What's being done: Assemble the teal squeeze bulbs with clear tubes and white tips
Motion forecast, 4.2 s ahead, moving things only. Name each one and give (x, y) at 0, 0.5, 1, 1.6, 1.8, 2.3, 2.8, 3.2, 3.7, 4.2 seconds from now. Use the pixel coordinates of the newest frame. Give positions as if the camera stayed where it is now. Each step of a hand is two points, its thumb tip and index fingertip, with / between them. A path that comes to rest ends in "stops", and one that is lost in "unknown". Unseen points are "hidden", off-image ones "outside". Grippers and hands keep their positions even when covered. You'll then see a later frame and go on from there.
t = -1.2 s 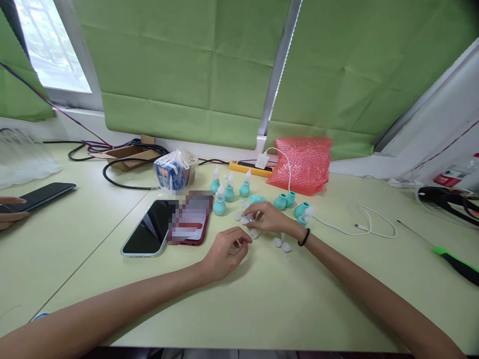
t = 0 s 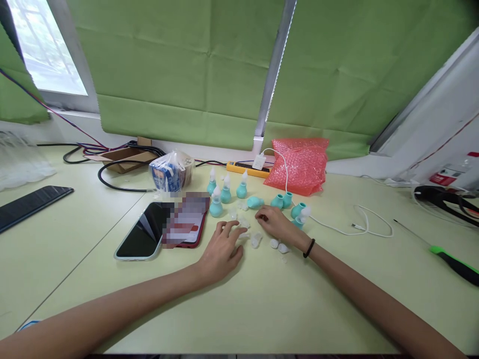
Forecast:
clear plastic tube: (256, 240) (260, 250) (257, 254) (264, 269) (264, 270) (256, 260) stops
left hand: (239, 247)/(250, 234) (254, 262)/(254, 263) (251, 253)/(250, 253) (258, 269)/(266, 265) (258, 271)/(266, 267) (254, 265)/(254, 270) (253, 264)/(254, 268) (252, 263)/(253, 270) (251, 263)/(258, 263) (251, 263)/(257, 263)
right hand: (260, 217)/(255, 221) (267, 236)/(263, 235) (261, 250)/(259, 247) (261, 253)/(257, 253) (262, 252)/(260, 253) (261, 257)/(257, 257) (262, 256)/(257, 256) (261, 260)/(255, 257) (263, 262)/(257, 263) (265, 263)/(258, 265)

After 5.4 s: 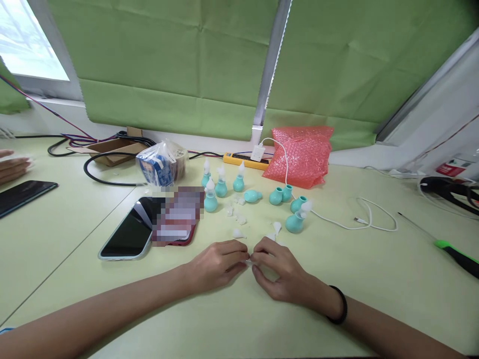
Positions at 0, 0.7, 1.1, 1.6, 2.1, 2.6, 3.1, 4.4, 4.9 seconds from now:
teal squeeze bulb: (276, 196) (276, 196) (276, 196) (276, 196) (266, 213) (254, 233) (238, 260) (237, 257) (237, 262)
clear plastic tube: (249, 261) (253, 259) (247, 258) (246, 258) (241, 247) (238, 236) (235, 232) (259, 251) (256, 255)
left hand: (245, 263)/(252, 265) (246, 263)/(249, 266) (247, 263)/(256, 254) (246, 261)/(253, 255) (236, 249)/(245, 244) (237, 243)/(241, 232) (235, 241)/(238, 225) (249, 263)/(251, 247) (249, 266)/(250, 252)
right hand: (258, 265)/(251, 267) (253, 270)/(249, 257) (252, 262)/(251, 260) (258, 262)/(247, 255) (266, 198)/(266, 193) (271, 192)/(269, 190) (244, 252)/(241, 242) (264, 259)/(274, 253) (259, 265)/(269, 256)

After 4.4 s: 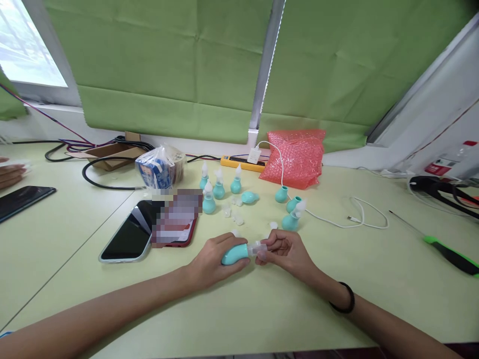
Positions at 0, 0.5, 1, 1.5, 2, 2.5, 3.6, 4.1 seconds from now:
teal squeeze bulb: (235, 255) (236, 260) (231, 259) (220, 241) (224, 247) (226, 250) (224, 255) (253, 179)
clear plastic tube: (256, 249) (253, 253) (251, 254) (239, 232) (244, 244) (245, 248) (245, 251) (262, 166)
white nozzle tip: (235, 233) (235, 233) (235, 233) (244, 238) (254, 242) (255, 247) (254, 251) (266, 159)
left hand: (247, 261)/(249, 246) (247, 263)/(248, 250) (246, 261)/(247, 248) (234, 241)/(236, 232) (239, 252)/(242, 243) (241, 255)/(246, 247) (243, 258)/(249, 250) (231, 245)/(240, 220)
right hand: (260, 256)/(270, 251) (256, 262)/(265, 254) (254, 258)/(259, 253) (238, 238)/(238, 237) (260, 248)/(251, 243) (260, 253)/(250, 247) (255, 256)/(248, 254) (267, 155)/(273, 166)

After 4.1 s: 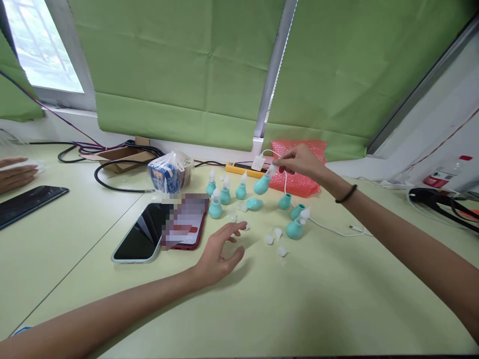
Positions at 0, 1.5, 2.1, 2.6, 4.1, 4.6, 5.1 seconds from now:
white nozzle tip: (273, 168) (269, 177) stops
clear plastic tube: (245, 226) (245, 226) (250, 251) (251, 259) (256, 259) (253, 259) (251, 259)
left hand: (241, 248)/(249, 225) (244, 263)/(253, 264) (252, 258)/(257, 245) (250, 264)/(253, 259) stops
right hand: (275, 163)/(280, 174) (247, 211)/(242, 213) (256, 259)/(252, 248) (289, 263)/(285, 265) (259, 264)/(254, 257) (257, 264)/(253, 261) (257, 257)/(255, 263)

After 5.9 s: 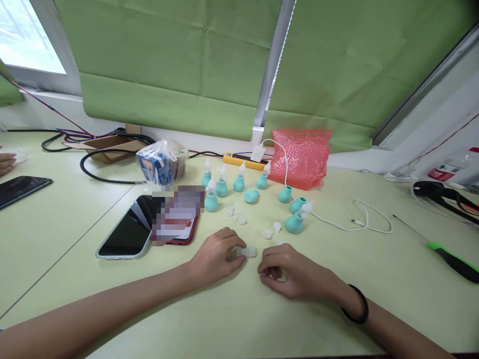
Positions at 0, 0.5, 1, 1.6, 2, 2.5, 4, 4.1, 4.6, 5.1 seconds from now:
left hand: (243, 255)/(245, 251) (247, 263)/(252, 255) (248, 261)/(250, 251) (249, 260)/(250, 252) (248, 261)/(249, 252) (248, 263)/(251, 253) (248, 264)/(248, 254) (247, 264)/(247, 255) (246, 262)/(244, 258) (248, 258)/(247, 253)
right hand: (266, 276)/(263, 282) (256, 255)/(253, 253) (258, 254)/(251, 252) (255, 258)/(250, 256) (254, 259)/(249, 257) (256, 255)/(252, 255) (253, 263)/(249, 261) (254, 262)/(249, 263) (257, 266)/(247, 263) (255, 262)/(250, 249)

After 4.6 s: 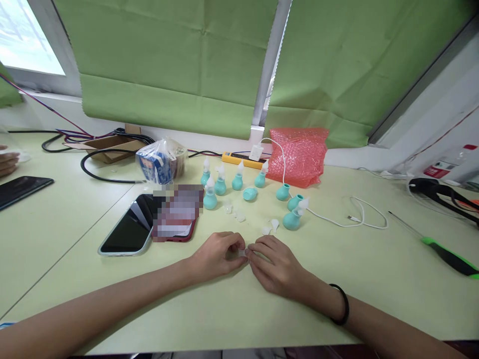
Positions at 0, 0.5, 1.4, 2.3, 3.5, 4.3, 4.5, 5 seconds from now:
clear plastic tube: (243, 253) (249, 248) (249, 251) (250, 246) (248, 247) (244, 240) (238, 235) (240, 232)
left hand: (244, 257)/(242, 254) (246, 253)/(246, 248) (247, 260)/(253, 246) (245, 253)/(248, 239) (245, 254)/(249, 242) (240, 247)/(242, 237) (237, 242)/(237, 234) (240, 240)/(240, 227)
right hand: (255, 260)/(245, 258) (253, 257)/(248, 245) (252, 261)/(251, 241) (255, 256)/(251, 244) (253, 251)/(248, 245) (258, 235)/(256, 218) (255, 211)/(252, 195) (248, 203)/(246, 199)

